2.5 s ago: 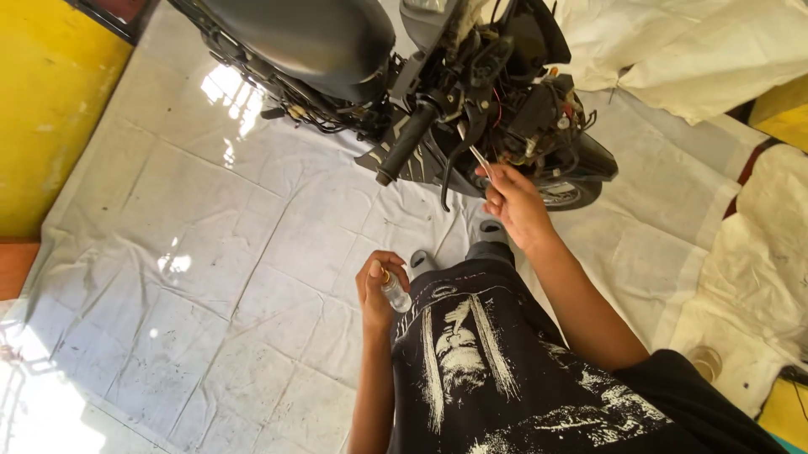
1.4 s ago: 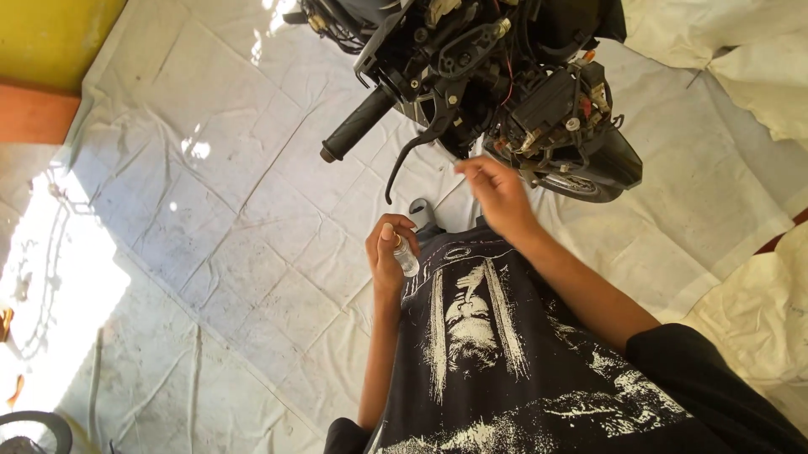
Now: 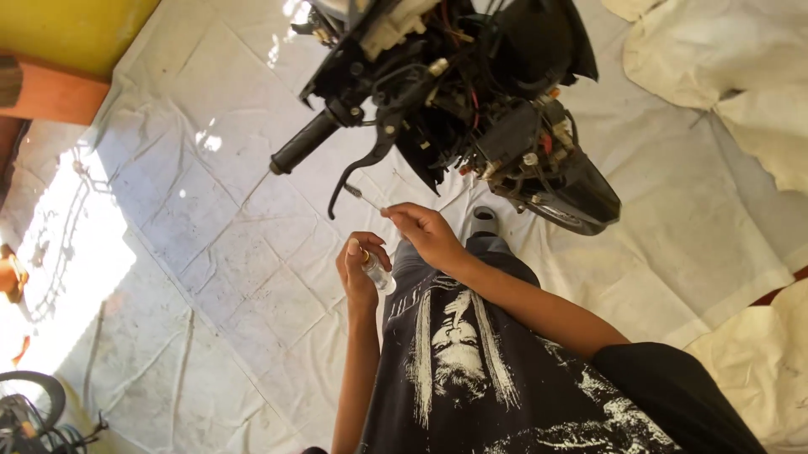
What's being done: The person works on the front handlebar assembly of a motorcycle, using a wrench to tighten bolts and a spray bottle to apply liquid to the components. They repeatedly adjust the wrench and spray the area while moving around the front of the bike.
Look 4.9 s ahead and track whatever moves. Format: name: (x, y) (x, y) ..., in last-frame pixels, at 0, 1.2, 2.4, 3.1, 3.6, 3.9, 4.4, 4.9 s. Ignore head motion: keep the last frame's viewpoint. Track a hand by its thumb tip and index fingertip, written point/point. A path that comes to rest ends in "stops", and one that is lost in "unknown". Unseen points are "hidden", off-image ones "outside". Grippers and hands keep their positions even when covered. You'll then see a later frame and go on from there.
clear-handled toothbrush: (375, 206) (392, 147) (432, 121) (407, 165) (391, 189) (395, 200) (402, 183) (410, 174)
left hand: (352, 243)/(381, 243) (343, 219)/(352, 227) (323, 230)/(331, 237) (323, 231)/(334, 241) (322, 229)/(331, 243) (320, 230)/(331, 243) (334, 234)/(344, 245) (331, 230)/(340, 244)
right hand: (396, 217)/(382, 213) (404, 157)/(396, 142) (443, 119)/(441, 115) (411, 167)/(427, 181) (387, 194)/(417, 215) (388, 206)/(416, 218) (411, 197)/(420, 202) (421, 187)/(429, 196)

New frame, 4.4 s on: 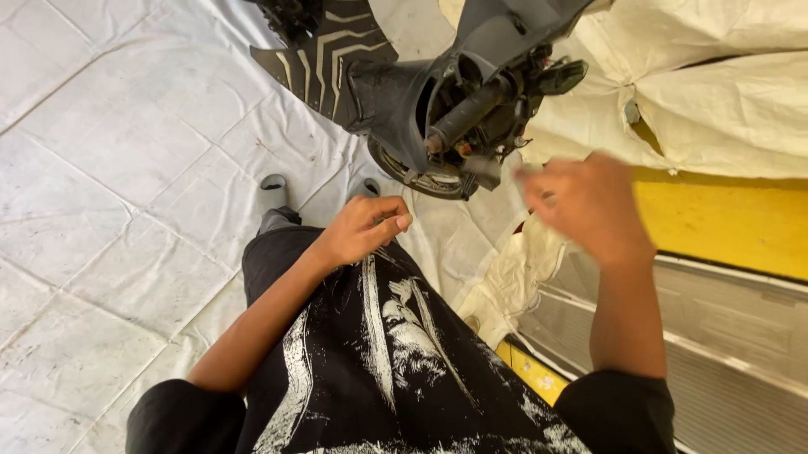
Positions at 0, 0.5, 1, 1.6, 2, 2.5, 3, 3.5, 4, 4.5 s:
clear-handled toothbrush: (510, 170) (516, 161) (480, 203) (494, 194) (456, 190) (455, 185) (457, 173) (465, 188) (463, 182) (478, 184)
small clear spray bottle with gold top: hidden hidden hidden hidden (379, 210) (382, 216) (383, 213) (373, 211) (364, 206) (363, 211)
left hand: (405, 217)/(401, 230) (397, 212)/(396, 228) (397, 213)/(395, 229) (393, 197)/(387, 216) (402, 198)/(396, 219) (394, 190)/(403, 210) (395, 172)/(412, 192) (374, 165)/(390, 185) (357, 157)/(373, 174) (363, 164)/(373, 181)
right hand: (530, 187)/(538, 193) (538, 178)/(545, 188) (504, 216)/(507, 230) (503, 214)/(505, 198) (462, 211)/(468, 196) (462, 203)/(464, 191) (466, 186)/(465, 176) (478, 203)/(474, 196) (481, 195)/(474, 188) (497, 194)/(487, 191)

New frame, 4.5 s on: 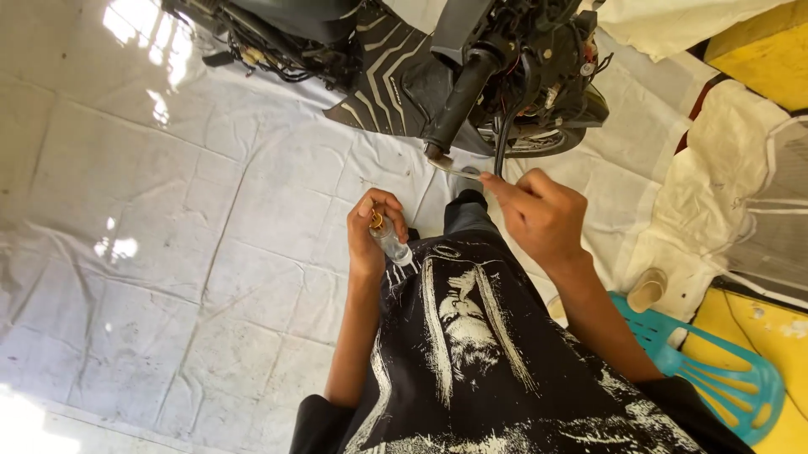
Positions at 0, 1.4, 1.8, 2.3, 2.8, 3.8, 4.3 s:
clear-handled toothbrush: (472, 175) (426, 164) (439, 164) (438, 147) (453, 172) (444, 177) (448, 182)
right hand: (503, 175)/(486, 179) (454, 159)/(429, 168) (478, 160)/(456, 165) (457, 153)/(450, 152) (478, 179)/(467, 176) (457, 176)/(459, 186) (464, 189)/(458, 187)

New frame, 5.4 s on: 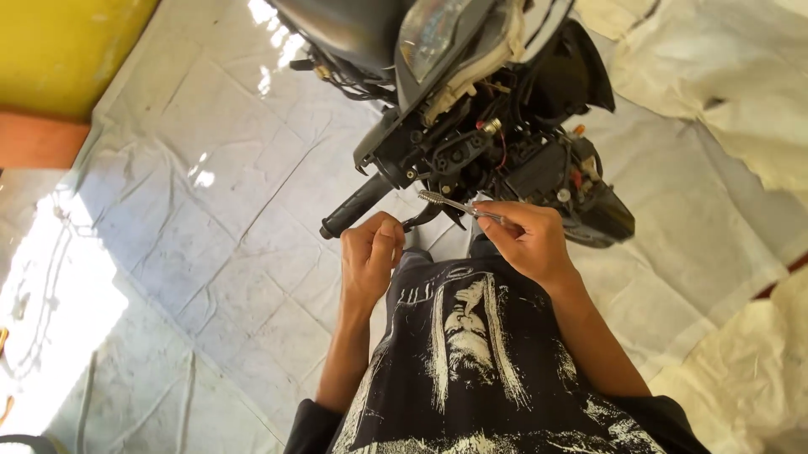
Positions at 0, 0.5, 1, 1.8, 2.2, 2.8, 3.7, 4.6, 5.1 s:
clear-handled toothbrush: (463, 208) (408, 191) (405, 195) (381, 167) (395, 151) (403, 135) (429, 143) (430, 145) (415, 179)
small clear spray bottle with gold top: hidden (403, 289) (404, 283) (398, 299) (368, 298) (362, 291) (377, 292) stops
left hand: (391, 227)/(406, 247) (390, 248)/(425, 251) (383, 239)/(419, 242) (383, 257)/(415, 262) (360, 261)/(390, 270) (359, 257)/(385, 266) (374, 253)/(400, 265) (368, 253)/(402, 266) (363, 257)/(403, 268)
right hand: (480, 216)/(475, 207) (431, 207)/(433, 213) (427, 207)/(426, 209) (401, 171)/(413, 179) (417, 164)/(420, 163) (417, 145)/(421, 142) (439, 173)/(442, 169) (433, 169)/(433, 165) (421, 203)/(422, 197)

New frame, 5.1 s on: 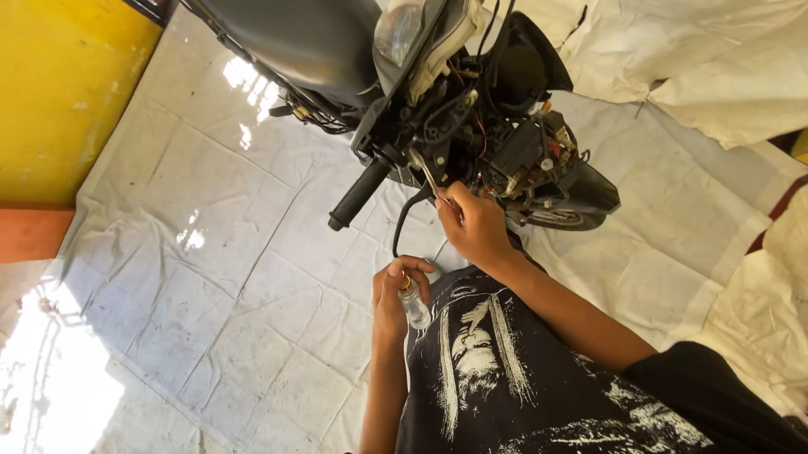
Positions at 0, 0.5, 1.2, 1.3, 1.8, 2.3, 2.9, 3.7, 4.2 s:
clear-handled toothbrush: (432, 183) (420, 197) (400, 184) (401, 184) (408, 198) (409, 210) (438, 173) (479, 201) (468, 213)
small clear spray bottle with gold top: (413, 304) (413, 303) (409, 311) (408, 312) (404, 309) (407, 306) (412, 279) (429, 266) (437, 267)
left hand: (394, 265)/(432, 272) (385, 268)/(426, 270) (372, 277)/(416, 276) (369, 278)/(413, 276) (364, 279)/(408, 276) (367, 274)/(411, 271) (387, 240)/(416, 249) (389, 224)/(438, 224) (376, 216)/(426, 234)
right hand: (441, 205)/(441, 199) (436, 211)/(432, 212) (418, 207)/(415, 211) (420, 205)/(415, 207) (425, 215)/(428, 216) (426, 224)/(431, 231) (465, 192)/(455, 185) (467, 230)/(465, 228) (451, 240)/(451, 244)

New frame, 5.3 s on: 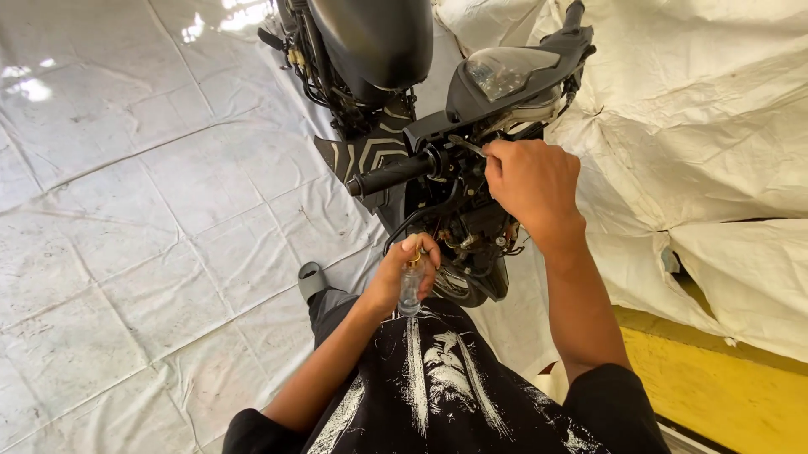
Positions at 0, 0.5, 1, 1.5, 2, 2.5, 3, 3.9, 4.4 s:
clear-handled toothbrush: (478, 150) (477, 147) (493, 169) (500, 179) (488, 161) (484, 163) (482, 170) (467, 167) (467, 166)
small clear spray bottle with gold top: (410, 284) (404, 292) (398, 290) (391, 297) (396, 293) (405, 312) (416, 312) (454, 285) (444, 288)
left hand: (407, 237)/(437, 261) (414, 249)/(436, 263) (402, 253)/(427, 266) (386, 259)/(414, 269) (366, 255)/(404, 258) (364, 283)/(400, 274) (378, 285)/(409, 276) (460, 262)/(455, 257) (440, 259)/(443, 258)
right hand: (500, 156)/(501, 171) (500, 145)/(507, 163) (509, 180)/(514, 192) (519, 188)/(510, 185) (512, 155)/(499, 155) (501, 162)/(495, 159) (499, 178)/(489, 172) (483, 180)/(474, 167) (486, 175)/(475, 165)

